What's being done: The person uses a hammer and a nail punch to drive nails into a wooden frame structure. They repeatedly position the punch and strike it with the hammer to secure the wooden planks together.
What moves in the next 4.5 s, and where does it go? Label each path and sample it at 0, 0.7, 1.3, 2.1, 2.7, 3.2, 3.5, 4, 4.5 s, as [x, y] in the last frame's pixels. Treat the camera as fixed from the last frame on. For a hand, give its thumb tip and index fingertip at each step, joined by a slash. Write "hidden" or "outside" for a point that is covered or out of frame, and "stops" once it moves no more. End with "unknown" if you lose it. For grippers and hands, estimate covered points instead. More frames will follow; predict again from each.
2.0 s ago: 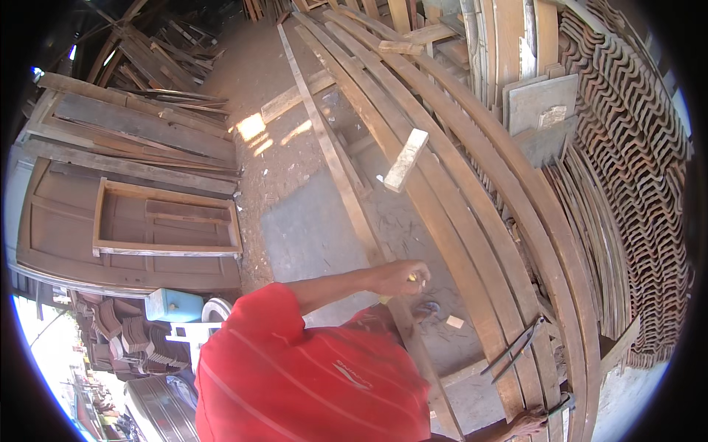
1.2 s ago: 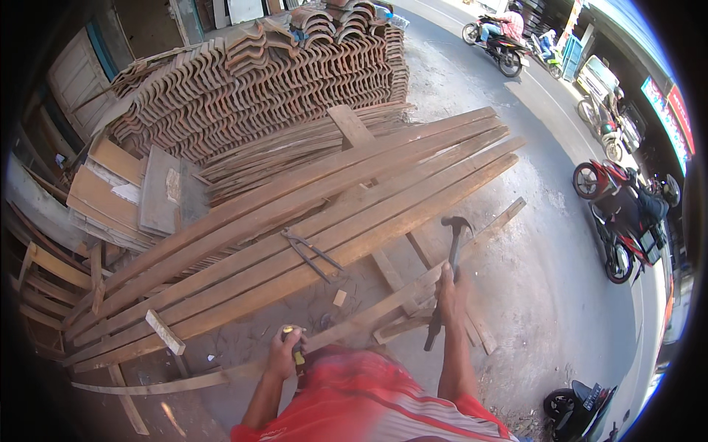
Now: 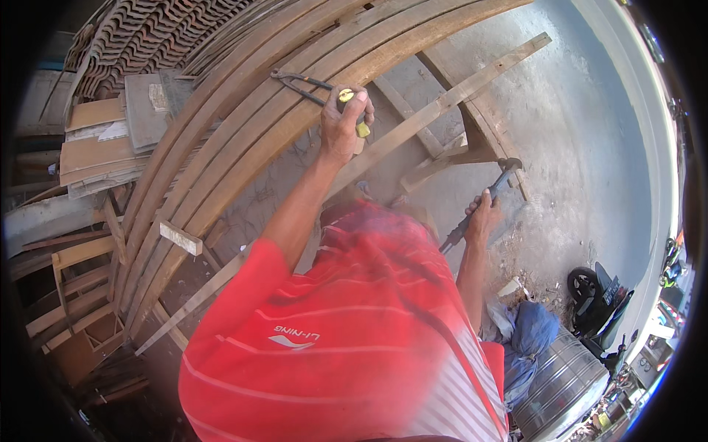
claw hammer: [490, 193] [473, 192] [555, 169] [405, 163] [403, 168] [406, 169] [594, 237] [432, 161] [426, 230]
yellow and black handled punch: [354, 114] [360, 123] [364, 128] hidden hidden hidden [382, 136] [366, 125] [371, 131]
left hand: [362, 94]/[362, 96] [355, 103]/[368, 113] [383, 134]/[379, 132] [396, 143]/[393, 136] [400, 141]/[396, 133] [401, 148]/[395, 141] [398, 147]/[391, 142] [377, 134]/[382, 125] [387, 116]/[386, 132]
right hand: [488, 190]/[483, 192] [466, 191]/[463, 196] [479, 190]/[495, 158] [417, 188]/[430, 180] [416, 187]/[428, 180] [413, 195]/[425, 197] [475, 174]/[485, 168] [420, 183]/[434, 184] [419, 238]/[425, 244]

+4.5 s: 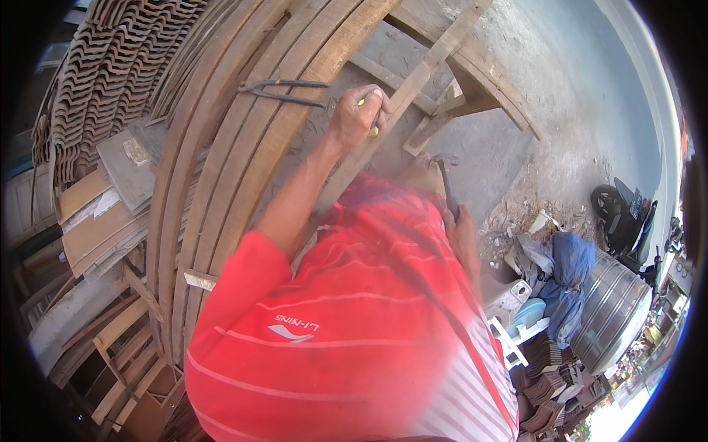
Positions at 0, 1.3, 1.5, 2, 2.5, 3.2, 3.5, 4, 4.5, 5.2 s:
claw hammer: [450, 199] [447, 182] [447, 184] [455, 179] [469, 170] [512, 185] [492, 132] [364, 13] [361, 22] [361, 22]
yellow and black handled punch: [368, 117] [373, 103] [359, 115] [359, 117] [259, 128] [444, 164] [407, 174] [315, 207] [317, 219] [325, 111]
long metal pincers: [280, 91] [280, 91] [280, 91] [280, 91] [280, 91] [280, 91] [280, 91] [280, 91] [269, 90] [329, 85]
long narrow wooden plank: [363, 152] [363, 152] [363, 152] [363, 152] [363, 152] [363, 152] [363, 152] [363, 152] [326, 196] [317, 205]
left hand: [380, 97]/[385, 114] [386, 90]/[389, 87] [366, 102]/[372, 96] [367, 101]/[373, 92] [224, 112]/[229, 101] [460, 139]/[458, 142] [416, 159]/[412, 164] [337, 211]/[302, 195] [330, 215]/[307, 207] [336, 96]/[320, 88]
right hand: [446, 209]/[453, 213] [443, 200]/[451, 201] [443, 196]/[450, 195] [450, 191]/[455, 189] [463, 181]/[468, 178] [506, 196]/[506, 193] [485, 154]/[488, 139] [385, 28]/[375, 17] [316, 105]/[300, 76] [348, 81]/[348, 75]

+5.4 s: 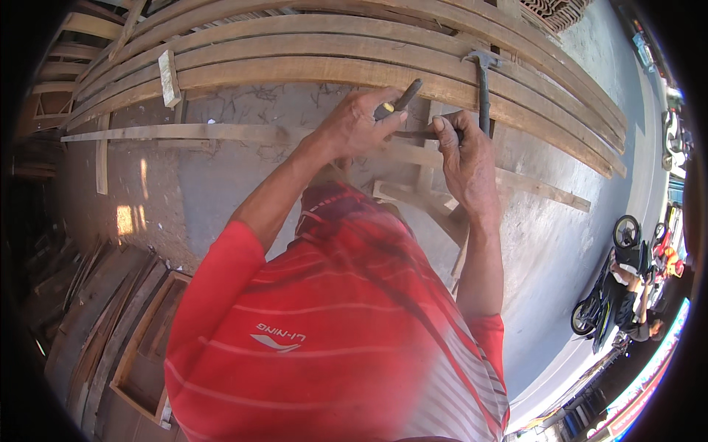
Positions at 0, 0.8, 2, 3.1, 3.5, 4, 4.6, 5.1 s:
yellow and black handled punch: [383, 112] [347, 150] [283, 164] [282, 164] [282, 162] [283, 166] [276, 172] [270, 181]
long metal pincers: [415, 119] [374, 148] [278, 143] [293, 119] [368, 122] [359, 110] [337, 74] [350, 53]
long narrow wooden plank: [299, 136] [299, 136] [264, 134] [288, 136] [301, 137] [300, 138] [300, 144] [323, 160]
left hand: [404, 117]/[398, 109] [365, 146]/[365, 144] [275, 129]/[287, 138] [275, 130]/[286, 138] [275, 130]/[288, 137] [274, 132]/[287, 138] [277, 138]/[290, 145] [266, 149]/[275, 152]
right hand: [438, 124]/[446, 132] [398, 147]/[411, 142] [278, 149]/[280, 133] [284, 118]/[303, 119] [412, 73]/[388, 84] [317, 64]/[336, 82] [377, 56]/[370, 58] [429, 59]/[411, 62]

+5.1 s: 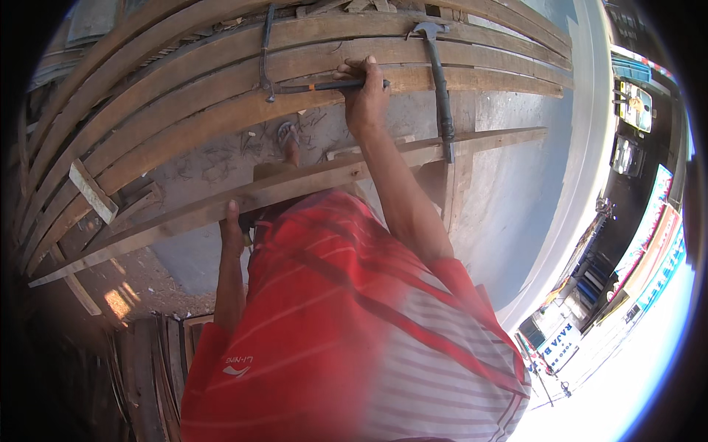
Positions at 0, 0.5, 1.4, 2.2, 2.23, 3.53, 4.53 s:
claw hammer: [441, 94] [437, 75] [360, 219] [337, 219] [337, 219] [313, 234] [283, 277]
yellow and black handled punch: [246, 228] [235, 247] [189, 187] [213, 158] [213, 160] [258, 169] [262, 180]
long narrow wooden plank: [285, 185] [241, 195] stops
left hand: [227, 203]/[233, 194] [230, 221]/[236, 215] [179, 169]/[175, 165] [190, 129]/[208, 136] [191, 129]/[209, 135] [272, 194]/[272, 168] [272, 211]/[276, 170]
right hand: [372, 57]/[348, 60] [424, 94]/[444, 88] [355, 230]/[361, 229] [326, 229]/[326, 234] [325, 229]/[326, 234] [307, 245]/[318, 238] [301, 287]/[321, 287]

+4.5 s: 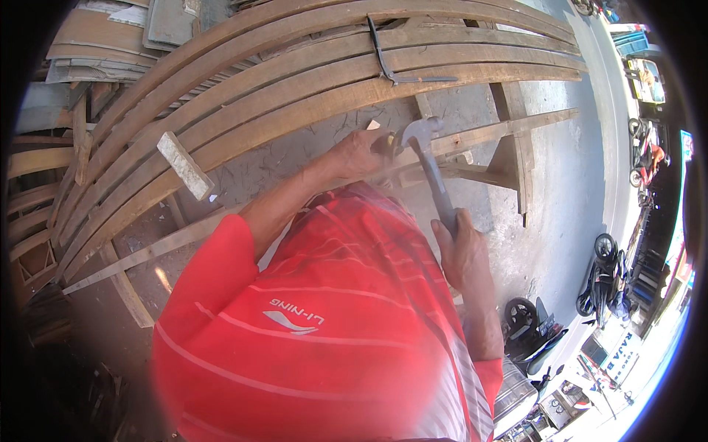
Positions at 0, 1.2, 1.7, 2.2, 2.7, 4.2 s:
claw hammer: [438, 190] [425, 194] [446, 180] [602, 340] [609, 344] [426, 181]
yellow and black handled punch: [387, 145] [385, 152] [389, 144] [394, 148] [396, 150] [412, 149]
left hand: [400, 168]/[396, 139] [379, 169]/[395, 151] [386, 168]/[405, 144] [395, 168]/[400, 147] [394, 168]/[398, 149] [427, 151]/[416, 153]
right hand: [444, 217]/[459, 219] [424, 223]/[438, 225] [433, 209]/[446, 211] [585, 296]/[566, 273] [597, 297]/[566, 292] [418, 196]/[422, 190]

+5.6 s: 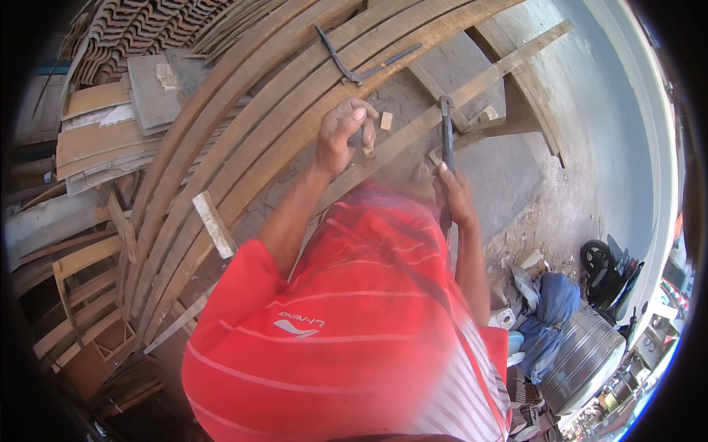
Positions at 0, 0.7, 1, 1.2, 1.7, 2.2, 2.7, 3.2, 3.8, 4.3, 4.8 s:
claw hammer: [448, 149] [439, 154] [452, 163] [449, 175] [430, 202] [433, 220] [426, 237] [448, 229] [443, 226] [417, 238] [430, 231]
yellow and black handled punch: [363, 137] [387, 184] [389, 190] [390, 189] [372, 177] [367, 171] [398, 205] [402, 211] [405, 211] [399, 196] [393, 181]
left hand: [359, 110]/[375, 116] [403, 192]/[399, 177] [404, 201]/[401, 185] [406, 198]/[402, 183] [389, 181]/[383, 169] [383, 179]/[377, 167] [407, 207]/[404, 193] [410, 201]/[405, 198] [410, 207]/[409, 197] [410, 193]/[403, 182] [408, 183]/[398, 170]
right hand: [443, 165]/[436, 175] [432, 166]/[431, 178] [438, 180]/[440, 184] [438, 191]/[440, 191] [426, 229]/[428, 221] [422, 240]/[426, 232] [409, 240]/[415, 241] [424, 233]/[430, 241] [422, 232]/[426, 241] [409, 250]/[422, 249] [413, 247]/[424, 256]

